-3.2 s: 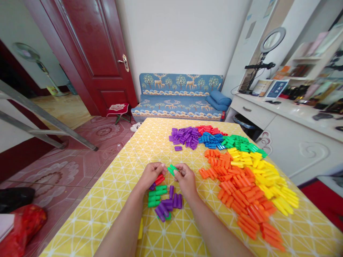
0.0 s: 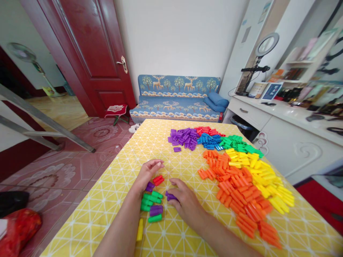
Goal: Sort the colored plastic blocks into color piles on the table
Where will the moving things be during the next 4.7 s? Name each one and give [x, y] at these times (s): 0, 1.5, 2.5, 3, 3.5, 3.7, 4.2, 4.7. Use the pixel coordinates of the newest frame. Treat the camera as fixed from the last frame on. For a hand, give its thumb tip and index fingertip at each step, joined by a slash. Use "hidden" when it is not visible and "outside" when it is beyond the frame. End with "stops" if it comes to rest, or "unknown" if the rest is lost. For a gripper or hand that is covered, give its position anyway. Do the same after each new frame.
handful of purple blocks: [172, 197] [184, 204] [181, 148] hidden hidden hidden hidden hidden
purple single block: [168, 193] [169, 185] [169, 185] [169, 185] [181, 160] [184, 144] hidden hidden
green single block: [155, 218] [155, 218] [155, 218] [155, 218] [155, 218] [155, 218] [149, 222] [165, 187]
yellow single block: [140, 230] [140, 230] [140, 230] [140, 230] [140, 230] [140, 230] [139, 233] [161, 171]
purple double block: [150, 187] [150, 187] [150, 187] [150, 187] [150, 187] [150, 187] [150, 187] [162, 159]
green double block: [156, 197] [156, 197] [156, 197] [156, 197] [156, 197] [156, 197] [155, 195] [166, 168]
left hand: [162, 164]/[163, 162] [161, 163]/[163, 162] [161, 162]/[163, 162] [161, 162]/[163, 162] [162, 162]/[163, 162] [162, 162]/[163, 162] [135, 153]/[143, 153] [161, 164]/[161, 154]
right hand: [170, 199]/[165, 196] [189, 213]/[181, 205] [178, 148]/[182, 144] [170, 175]/[170, 167] [177, 163]/[178, 161] [184, 142]/[186, 140] outside/[132, 218] [165, 166]/[162, 160]

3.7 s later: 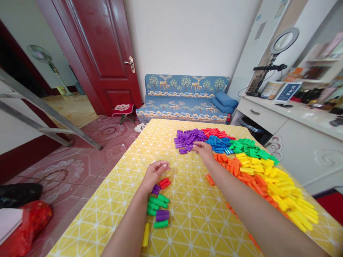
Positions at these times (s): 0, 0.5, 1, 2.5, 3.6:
green single block: [161, 224] [155, 227] [172, 191] [169, 209] [169, 209]
yellow single block: [146, 235] [145, 238] [168, 173] hidden [165, 181]
red double block: [165, 183] [165, 183] hidden [173, 166] [176, 183]
purple double block: [156, 190] [156, 190] [168, 161] [202, 138] hidden
purple double block: [162, 216] [160, 214] hidden [176, 185] [176, 185]
green double block: [163, 201] [162, 199] [173, 171] [171, 169] [169, 166]
green triple block: [153, 206] [151, 205] hidden hidden [166, 175]
left hand: [169, 164]/[170, 164] [142, 154]/[150, 154] [168, 166]/[168, 156] [172, 171]/[176, 164] [168, 162]/[170, 162]
right hand: [192, 144]/[193, 142] outside/[138, 222] [172, 169]/[169, 162] [199, 139]/[200, 134] [180, 175]/[179, 177]

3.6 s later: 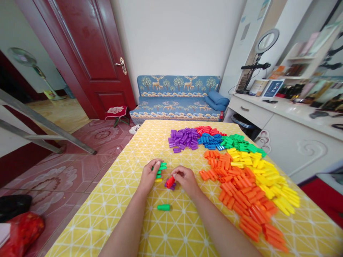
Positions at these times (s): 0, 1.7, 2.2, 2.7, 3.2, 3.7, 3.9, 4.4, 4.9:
red double block: [170, 181] [170, 191] [170, 191] [170, 191] [167, 189] [178, 178] [183, 173] [233, 171] [205, 142]
purple double block: [171, 186] [171, 186] [171, 186] [171, 186] [171, 185] [171, 184] [172, 179] stops
green double block: [163, 166] [262, 148] [255, 144] [248, 140] hidden hidden hidden hidden hidden
left hand: [161, 162]/[163, 162] [166, 167]/[167, 166] [166, 167]/[168, 166] [166, 166]/[168, 166] [165, 165]/[167, 166] [174, 179]/[174, 171] [174, 183]/[174, 174] [173, 179]/[173, 174] [173, 179]/[173, 174]
right hand: [174, 174]/[173, 175] [264, 148]/[267, 148] unknown

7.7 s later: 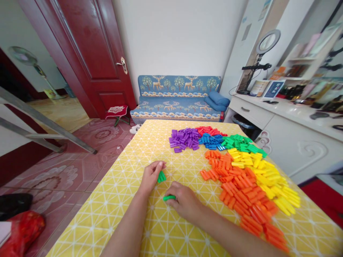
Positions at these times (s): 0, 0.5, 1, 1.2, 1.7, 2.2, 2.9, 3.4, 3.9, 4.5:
green single block: [169, 198] [209, 147] [253, 138] [254, 140] [235, 132] hidden hidden hidden hidden hidden
green triple block: [161, 177] [161, 177] [161, 177] [161, 177] [161, 177] [161, 177] [157, 177] [174, 164] [253, 143] hidden
left hand: [163, 162]/[166, 164] [164, 163]/[166, 167] [164, 163]/[166, 165] [164, 163]/[166, 165] [164, 163]/[166, 165] [163, 162]/[166, 166] [149, 158]/[158, 158] [159, 161]/[164, 162] [158, 160]/[164, 163] [149, 158]/[158, 158]
right hand: [169, 201]/[165, 199] [208, 142]/[210, 146] [252, 141]/[253, 138] [253, 142]/[252, 138] [237, 133]/[236, 131] [235, 134]/[231, 133] [158, 188]/[153, 173] [175, 161]/[176, 161] [254, 142]/[252, 141] [202, 156]/[196, 151]

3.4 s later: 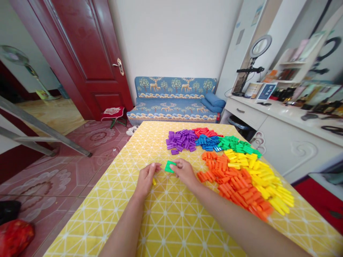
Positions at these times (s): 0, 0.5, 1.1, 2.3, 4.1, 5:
green triple block: [170, 167] [248, 144] hidden hidden hidden hidden
pile of orange blocks: [234, 186] [234, 186] [234, 186] [234, 186] [213, 185] [186, 156]
pile of yellow blocks: [262, 178] [262, 178] [262, 178] [262, 178] [227, 173] [186, 169]
pile of green blocks: [237, 145] [237, 145] [237, 145] [237, 145] [237, 145] [228, 150]
left hand: [155, 163]/[161, 165] [155, 163]/[161, 165] [146, 160]/[155, 161] [151, 163]/[155, 163] [205, 191]/[193, 170] [167, 167]/[168, 162]
right hand: [172, 163]/[173, 163] [250, 143]/[247, 142] [199, 158]/[193, 153] [210, 200]/[201, 195] [228, 174]/[225, 168] [225, 141]/[223, 141]

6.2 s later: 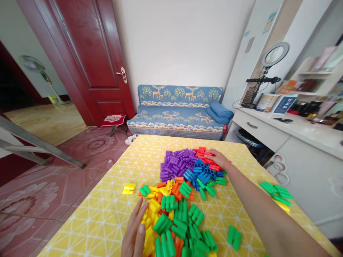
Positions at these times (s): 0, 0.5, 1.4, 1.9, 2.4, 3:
pile of orange blocks: [166, 203] [159, 252] outside hidden outside outside
pile of yellow blocks: [151, 218] outside outside hidden outside outside
pile of green blocks: [181, 227] [183, 233] [189, 240] outside outside [173, 230]
pile of blue blocks: [201, 173] [192, 204] [204, 229] outside outside [180, 200]
pile of red blocks: [206, 158] [196, 189] [190, 192] [176, 239] [186, 216] [186, 216]
left hand: [142, 225]/[147, 206] [147, 224]/[147, 203] [147, 223]/[148, 205] outside/[150, 239] outside [162, 224]/[163, 196]
right hand: [205, 156]/[205, 155] [192, 184]/[190, 180] [204, 189]/[200, 182] outside outside [180, 236]/[182, 199]

